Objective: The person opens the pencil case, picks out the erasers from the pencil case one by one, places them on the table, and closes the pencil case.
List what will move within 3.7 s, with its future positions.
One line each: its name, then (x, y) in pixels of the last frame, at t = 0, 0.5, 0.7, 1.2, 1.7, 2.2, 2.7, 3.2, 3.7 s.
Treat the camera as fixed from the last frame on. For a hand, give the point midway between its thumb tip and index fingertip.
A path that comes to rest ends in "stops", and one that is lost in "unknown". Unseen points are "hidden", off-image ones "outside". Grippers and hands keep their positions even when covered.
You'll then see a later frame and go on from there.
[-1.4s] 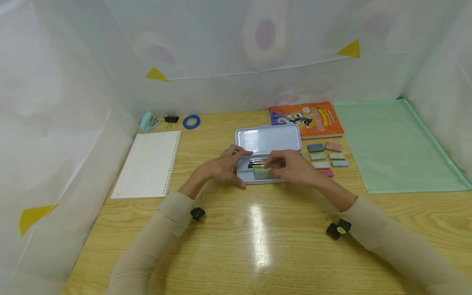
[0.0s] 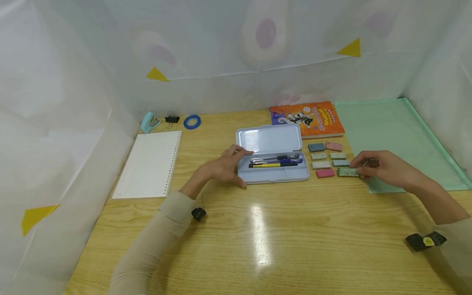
light blue pencil case: (271, 155) (271, 155) (271, 155) (271, 155) (271, 154) (272, 161) (272, 167) stops
right hand: (357, 168) (353, 158) (343, 150) (312, 125) (305, 117) (300, 131) (286, 160) (280, 171) (280, 172)

